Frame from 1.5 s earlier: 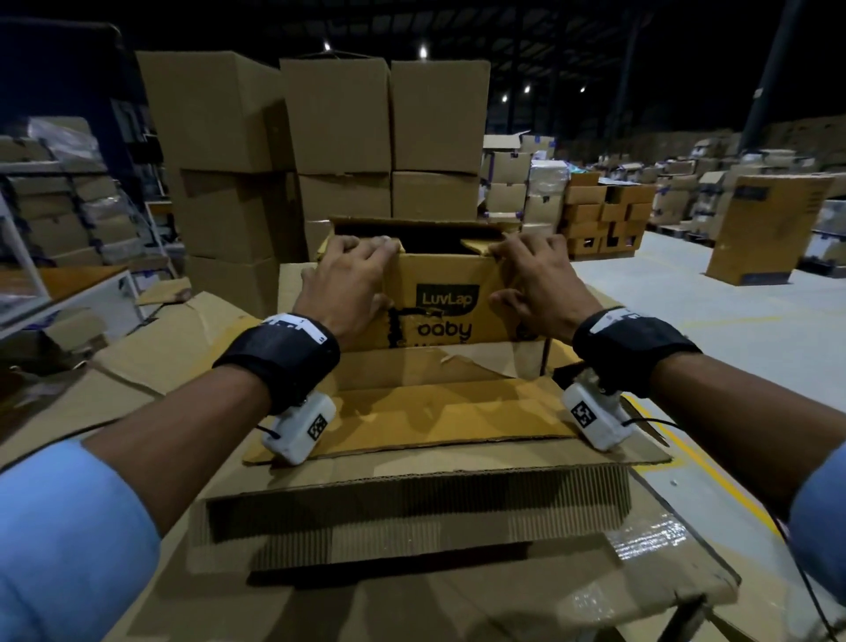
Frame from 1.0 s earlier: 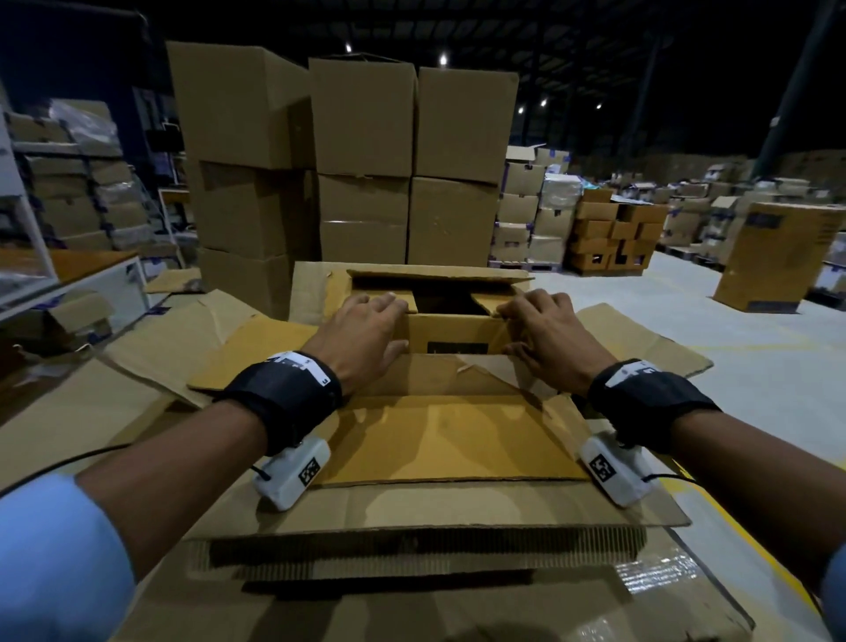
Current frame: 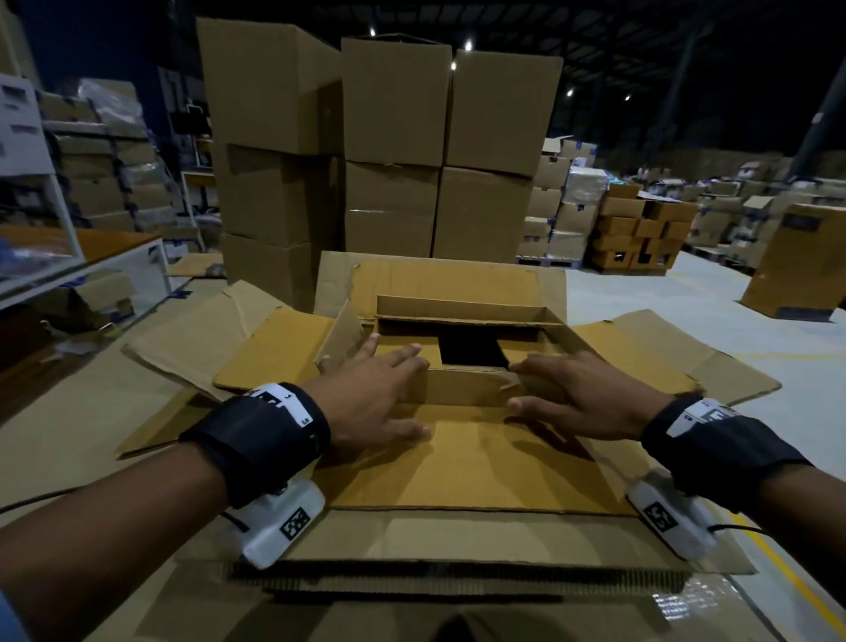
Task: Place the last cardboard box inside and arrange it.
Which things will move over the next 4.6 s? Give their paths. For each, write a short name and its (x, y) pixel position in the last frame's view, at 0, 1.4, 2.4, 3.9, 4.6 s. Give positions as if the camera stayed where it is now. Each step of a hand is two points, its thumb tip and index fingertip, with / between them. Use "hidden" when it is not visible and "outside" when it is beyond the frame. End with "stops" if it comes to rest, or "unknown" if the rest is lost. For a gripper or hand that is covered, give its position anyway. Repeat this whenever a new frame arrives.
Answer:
left hand: (425, 430)/(428, 361) (452, 436)/(459, 369) (442, 361)/(427, 372) (439, 362)/(431, 376) (443, 358)/(434, 368)
right hand: (513, 403)/(507, 372) (543, 372)/(535, 381) (478, 319)/(484, 311) (466, 325)/(476, 316) (482, 326)/(474, 320)

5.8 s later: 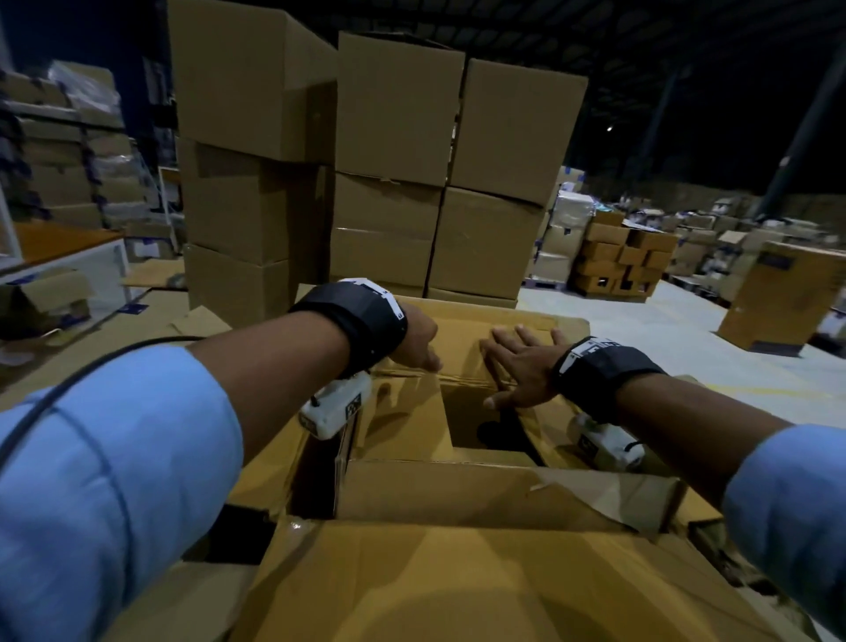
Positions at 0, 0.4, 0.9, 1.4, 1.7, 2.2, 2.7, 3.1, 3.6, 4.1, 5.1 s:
yellow LuvLap cardboard box: (460, 417) (459, 420) (466, 432) (466, 432) (475, 430) (484, 424) (489, 420) (494, 416) (489, 419) (471, 419) (481, 413)
left hand: (441, 368)/(422, 337) (433, 377)/(415, 348) (451, 409)/(438, 373) (452, 420)/(446, 372) (460, 425)/(450, 379) (473, 419)/(444, 386) (454, 420)/(436, 382) (440, 392)/(447, 379) (424, 438)/(384, 408) (400, 450)/(373, 395) (432, 427)/(398, 402)
right hand: (484, 404)/(484, 339) (479, 397)/(481, 331) (479, 398)/(479, 341) (480, 409)/(481, 341) (528, 399)/(500, 349) (618, 398)/(587, 375) (592, 439)/(580, 394) (599, 430)/(578, 392) (600, 428)/(579, 393) (603, 426)/(578, 396) (610, 416)/(597, 378)

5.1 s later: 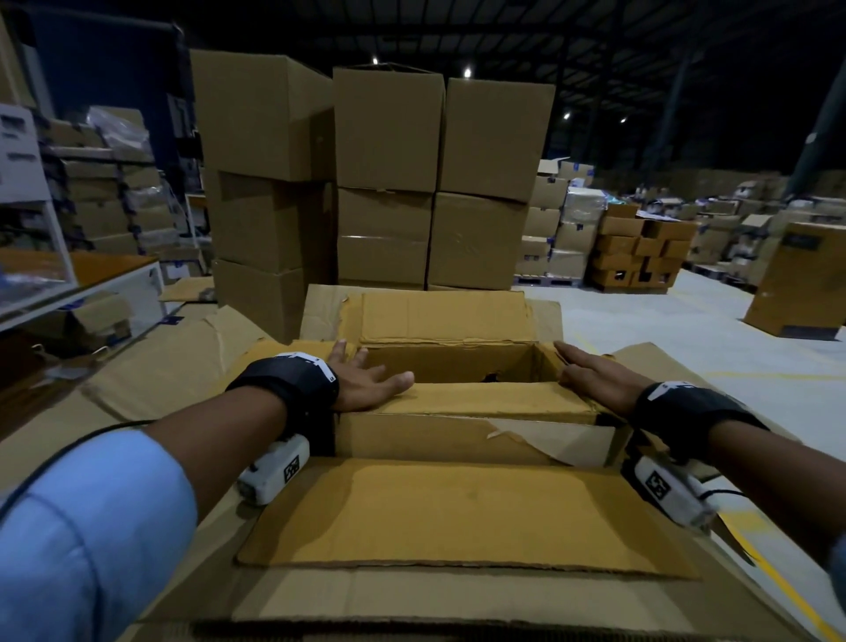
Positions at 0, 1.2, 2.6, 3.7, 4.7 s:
yellow LuvLap cardboard box: (452, 373) (450, 385) (459, 396) (465, 395) (466, 399)
left hand: (407, 380)/(386, 368) (429, 430)/(422, 410) (429, 435)/(405, 385) (427, 444)/(408, 381) (426, 449)/(404, 382)
right hand: (560, 370)/(554, 342) (537, 360)/(552, 359) (536, 449)/(530, 387) (541, 452)/(538, 392) (539, 450)/(540, 394)

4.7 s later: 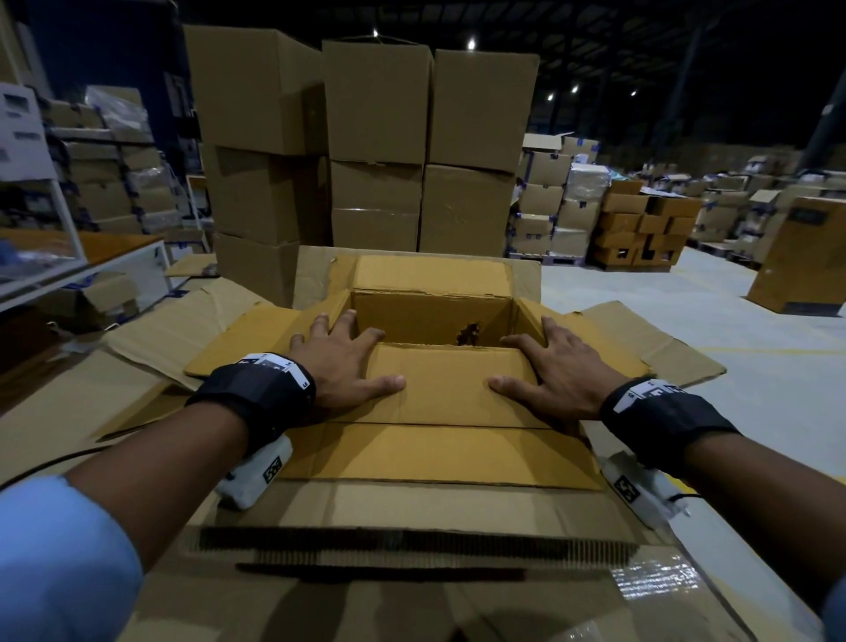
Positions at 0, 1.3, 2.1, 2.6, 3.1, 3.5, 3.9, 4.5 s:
yellow LuvLap cardboard box: (436, 342) (436, 339) (429, 340) (422, 344) (417, 346) (424, 346) (424, 338) (428, 339)
left hand: (399, 381)/(383, 329) (446, 398)/(423, 333) (444, 380)/(417, 322) (447, 383)/(416, 324) (447, 384)/(419, 324) (446, 383)/(421, 320) (447, 381)/(422, 321) (428, 384)/(408, 323)
right hand: (496, 381)/(505, 340) (499, 379)/(507, 339) (447, 299)/(443, 264) (441, 316)/(434, 273) (428, 336)/(427, 295) (438, 320)/(434, 276) (447, 266)/(452, 235) (494, 371)/(507, 322)

